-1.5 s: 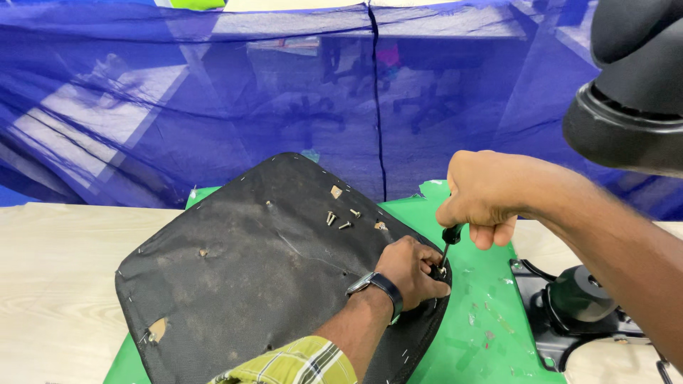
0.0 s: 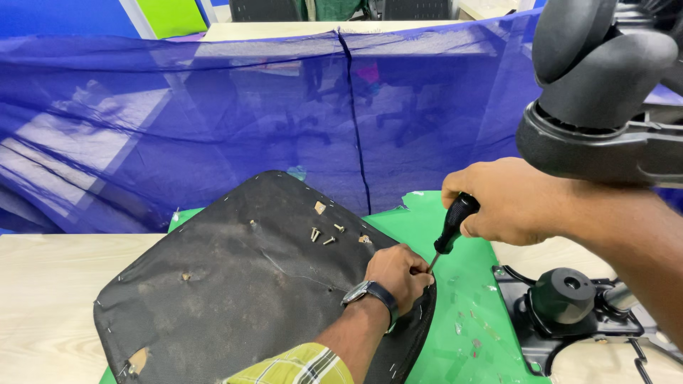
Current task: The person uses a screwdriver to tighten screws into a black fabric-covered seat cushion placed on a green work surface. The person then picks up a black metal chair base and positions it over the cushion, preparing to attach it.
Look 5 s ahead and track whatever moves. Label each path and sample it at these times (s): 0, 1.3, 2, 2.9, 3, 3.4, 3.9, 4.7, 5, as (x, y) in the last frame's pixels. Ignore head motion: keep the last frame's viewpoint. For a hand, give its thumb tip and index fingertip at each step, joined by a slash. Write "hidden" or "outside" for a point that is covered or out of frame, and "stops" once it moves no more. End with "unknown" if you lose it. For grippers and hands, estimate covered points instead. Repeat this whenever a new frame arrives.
black-handled screwdriver: (444, 242) (445, 240) (442, 243) (443, 253) (445, 252) (446, 256) (435, 249) (425, 279) (431, 283)
black fabric seat cushion: (263, 297) (263, 297) (263, 297) (263, 297) (263, 297) (263, 297) (263, 297) (263, 297) (281, 290)
left hand: (430, 279)/(425, 277) (444, 262)/(440, 256) (438, 263)/(438, 256) (436, 271)/(437, 271) (437, 271)/(438, 271) (416, 288)/(420, 270) (414, 291)/(411, 272) (371, 310)/(359, 274) (353, 330)/(348, 282)
right hand: (460, 233)/(449, 207) (444, 216)/(488, 237) (456, 239)/(472, 229) (448, 234)/(470, 240) (457, 235)/(474, 245) (456, 242)/(489, 253) (454, 260)/(462, 252) (426, 314)/(446, 290) (423, 312)/(455, 294)

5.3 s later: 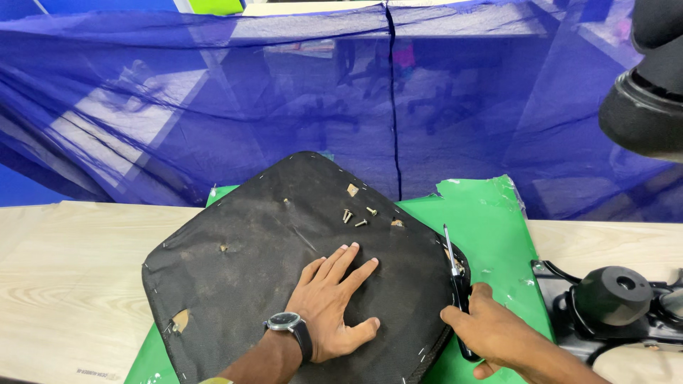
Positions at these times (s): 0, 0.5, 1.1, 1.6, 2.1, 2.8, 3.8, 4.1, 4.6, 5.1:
black-handled screwdriver: (457, 281) (475, 294) (498, 290) (518, 270) (498, 285) (515, 270) (526, 237) (452, 273) (443, 283) (449, 278)
black fabric seat cushion: (303, 279) (304, 280) (324, 279) (340, 280) (334, 278) (342, 281) (370, 295) stops
left hand: (374, 325)/(371, 259) (373, 327)/(370, 259) (406, 318)/(394, 252) (431, 306)/(415, 244) (373, 279)/(360, 225) (388, 276)/(362, 225) (420, 286)/(370, 243) (414, 303)/(374, 249) (383, 313)/(367, 252) (392, 313)/(370, 255)
right hand: (447, 313)/(475, 305) (428, 310)/(442, 330) (464, 298)/(473, 320) (484, 271)/(498, 308) (438, 308)/(502, 311) (464, 299)/(500, 301) (492, 267)/(532, 268) (436, 287)/(477, 264) (423, 299)/(455, 253) (432, 296)/(458, 246)

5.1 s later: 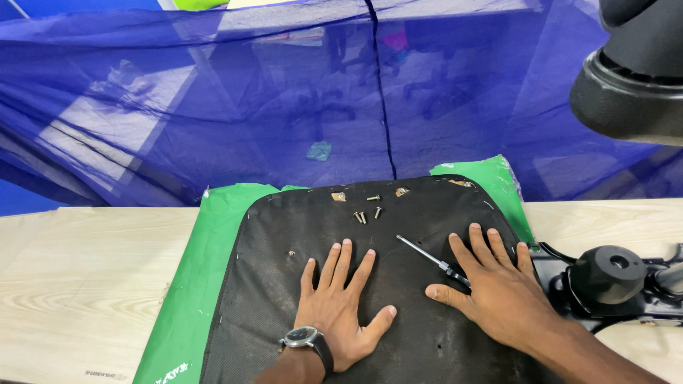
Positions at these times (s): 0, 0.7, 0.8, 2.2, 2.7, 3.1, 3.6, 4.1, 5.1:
black-handled screwdriver: (448, 271) (436, 279) (433, 279) (426, 283) (420, 287) (418, 304) (403, 315) (382, 306) (382, 306)
black fabric seat cushion: (370, 292) (370, 299) (370, 300) (369, 294) (357, 285) stops
black wheeled chair base with metal mounting plate: (648, 287) (648, 287) (648, 287) (648, 287) (648, 287) (648, 287) (648, 287) (648, 287) outside
left hand: (390, 310)/(366, 251) (391, 320)/(364, 258) (391, 321)/(364, 258) (395, 323)/(358, 262) (394, 330)/(360, 261) (389, 336)/(360, 268) (386, 340)/(371, 273) (486, 323)/(467, 254) (634, 302)/(609, 234)
right hand: (431, 290)/(456, 237) (411, 309)/(424, 250) (406, 307)/(423, 249) (408, 305)/(433, 256) (411, 311)/(433, 271) (425, 334)/(426, 298) (408, 322)/(417, 282) (533, 295)/(561, 278) outside

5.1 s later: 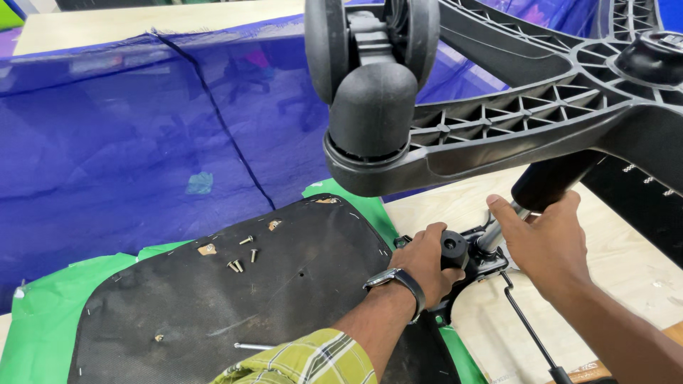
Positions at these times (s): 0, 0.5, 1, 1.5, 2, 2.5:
black wheeled chair base with metal mounting plate: (491, 239) (489, 235) (497, 238) (487, 227) (420, 236) (346, 268)
left hand: (460, 278)/(438, 229) (461, 272)/(438, 234) (466, 275)/(443, 236) (462, 267)/(435, 232) (396, 277)/(363, 235) (314, 315)/(299, 267)
right hand: (492, 204)/(540, 205) (498, 199)/(529, 200) (507, 201)/(535, 201) (503, 177)/(523, 210) (426, 170)/(437, 188) (326, 203)/(352, 213)

